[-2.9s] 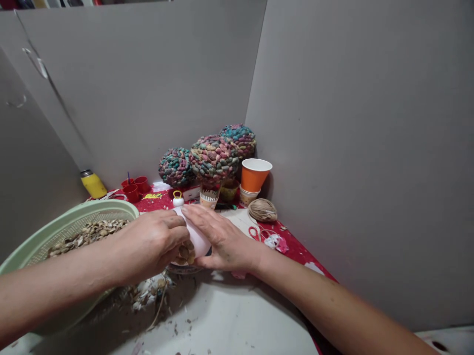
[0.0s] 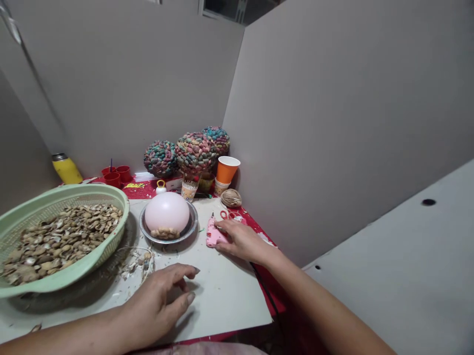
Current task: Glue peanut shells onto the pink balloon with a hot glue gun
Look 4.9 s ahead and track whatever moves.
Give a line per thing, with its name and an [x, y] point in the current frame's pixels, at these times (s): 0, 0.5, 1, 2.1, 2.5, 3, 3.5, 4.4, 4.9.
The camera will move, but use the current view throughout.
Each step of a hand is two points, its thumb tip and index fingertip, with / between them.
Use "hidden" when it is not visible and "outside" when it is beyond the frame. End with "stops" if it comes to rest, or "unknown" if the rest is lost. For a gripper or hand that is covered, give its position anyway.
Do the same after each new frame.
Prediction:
pink hot glue gun: [215, 234] [222, 233] [239, 206] [201, 200] [201, 204] stops
left hand: [189, 295]/[199, 276] [165, 248]/[162, 225] [167, 216]/[151, 195] [156, 220]/[148, 206] [164, 240]/[146, 209] [147, 293]/[134, 248] unknown
right hand: [216, 245]/[212, 227] [227, 237]/[221, 219] [223, 212]/[219, 213] [189, 207]/[190, 205] [191, 211]/[190, 209] stops

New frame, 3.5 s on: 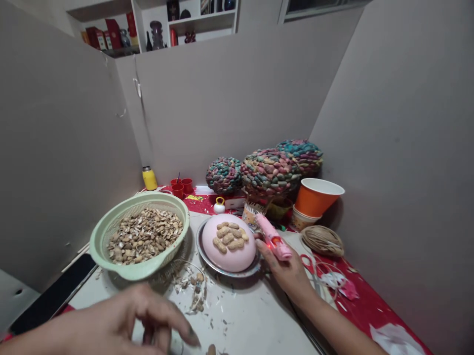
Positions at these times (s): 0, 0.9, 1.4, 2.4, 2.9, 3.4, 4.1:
right hand: [257, 242]/[254, 237] [256, 243]/[254, 238] [258, 244]/[255, 240] [256, 241]/[257, 244] [258, 243]/[262, 253] [257, 245]/[256, 247] [257, 246]/[257, 247]

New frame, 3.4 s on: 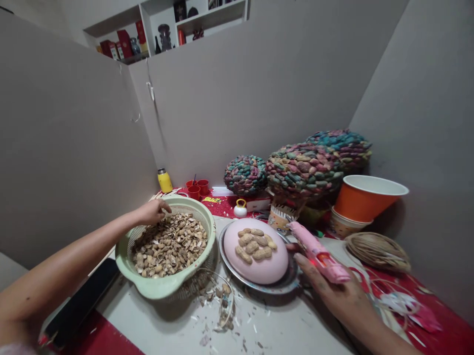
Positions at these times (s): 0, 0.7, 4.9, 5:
pink hot glue gun: [318, 253] [320, 256] [325, 255] [335, 253]
left hand: [166, 216]/[173, 216] [158, 224]/[165, 225] [164, 227]/[168, 227] [170, 229]/[172, 226]
right hand: [294, 256]/[291, 258] [294, 258]/[292, 258] [298, 260]/[295, 251] [303, 258]/[298, 248]

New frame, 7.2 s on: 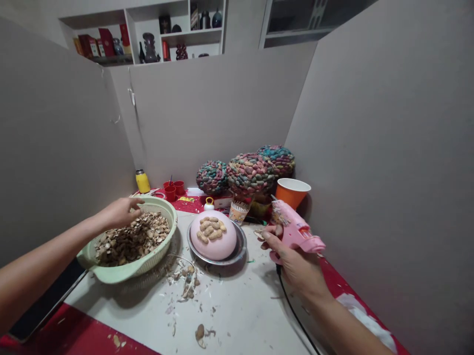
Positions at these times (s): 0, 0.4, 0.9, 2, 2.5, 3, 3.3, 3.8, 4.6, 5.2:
pink hot glue gun: [295, 229] [292, 238] [289, 242] [356, 241] [306, 248] [321, 240] [314, 242] [294, 252] [302, 249] [287, 243]
peanut shell half: [259, 236] [252, 245] [256, 254] [308, 251] [269, 266] [282, 246] [273, 250] [254, 262] [238, 281] [223, 245]
left hand: [149, 211]/[148, 207] [188, 232]/[188, 223] [220, 228]/[226, 232] [211, 223]/[209, 216] [263, 288]/[246, 269] [147, 203]/[137, 208] [142, 205]/[145, 203] [248, 275]/[244, 258] [233, 285]/[238, 281] [223, 248]/[221, 245]
right hand: [263, 228]/[265, 233] [259, 238]/[257, 243] [259, 249]/[258, 253] [316, 250]/[319, 248] [273, 258]/[274, 260] [287, 244]/[289, 242] [278, 246]/[280, 246] [263, 257]/[261, 259] [268, 246]/[263, 257] [261, 244]/[258, 251]

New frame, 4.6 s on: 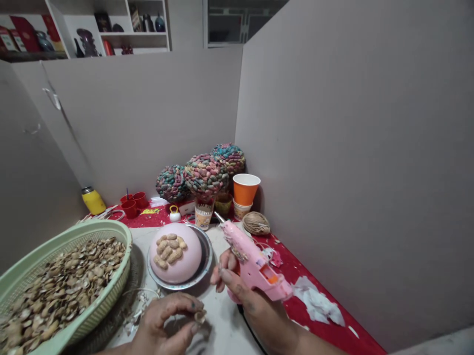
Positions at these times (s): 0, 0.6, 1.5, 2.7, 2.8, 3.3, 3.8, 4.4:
pink hot glue gun: [253, 261] [241, 256] [226, 315] [222, 313] [222, 313] [221, 312] stops
peanut shell half: [200, 316] [182, 272] [174, 273] [177, 276] [177, 276] [178, 276] [178, 274] [175, 270]
left hand: [196, 322]/[200, 317] [182, 276]/[181, 271] [172, 268]/[177, 263] [177, 272]/[176, 270] [177, 273]/[176, 270] [176, 274]/[175, 270] [175, 273]/[174, 269] [172, 270]/[168, 265]
right hand: [221, 268]/[219, 280] [217, 264]/[218, 270] [206, 332]/[218, 324] [203, 326]/[219, 322] [204, 324]/[220, 322] [203, 318]/[219, 321] [204, 317]/[219, 320] [205, 314]/[220, 321]

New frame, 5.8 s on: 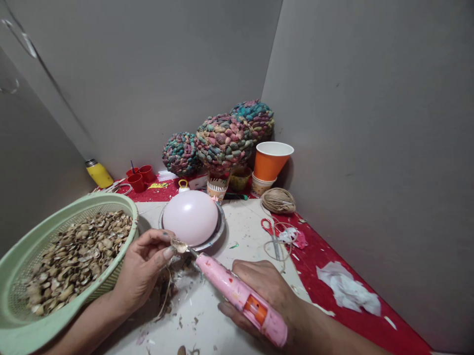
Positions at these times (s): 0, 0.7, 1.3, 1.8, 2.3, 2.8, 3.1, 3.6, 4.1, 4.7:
pink hot glue gun: [240, 296] [238, 300] [238, 303] [239, 304] [239, 302] [237, 304] [237, 304] [257, 230] [239, 256] [239, 256]
peanut shell half: [180, 247] [180, 245] [183, 247] [186, 250] [189, 258] [184, 247] [180, 244] [183, 287] [199, 321] [203, 313]
left hand: [173, 249]/[168, 241] [172, 248]/[168, 240] [173, 251]/[171, 244] [178, 253]/[175, 247] [184, 257]/[180, 252] [177, 252]/[173, 245] [173, 247]/[170, 240] [172, 288]/[169, 277] [193, 326]/[193, 312] [201, 322]/[198, 310]
right hand: [222, 302]/[238, 307] [218, 302]/[236, 309] [218, 306]/[238, 314] [216, 307]/[237, 312] [214, 309]/[236, 309] [216, 306]/[238, 312] [216, 302]/[237, 312] [248, 234]/[261, 241] [242, 243]/[237, 221] [189, 245]/[162, 204]

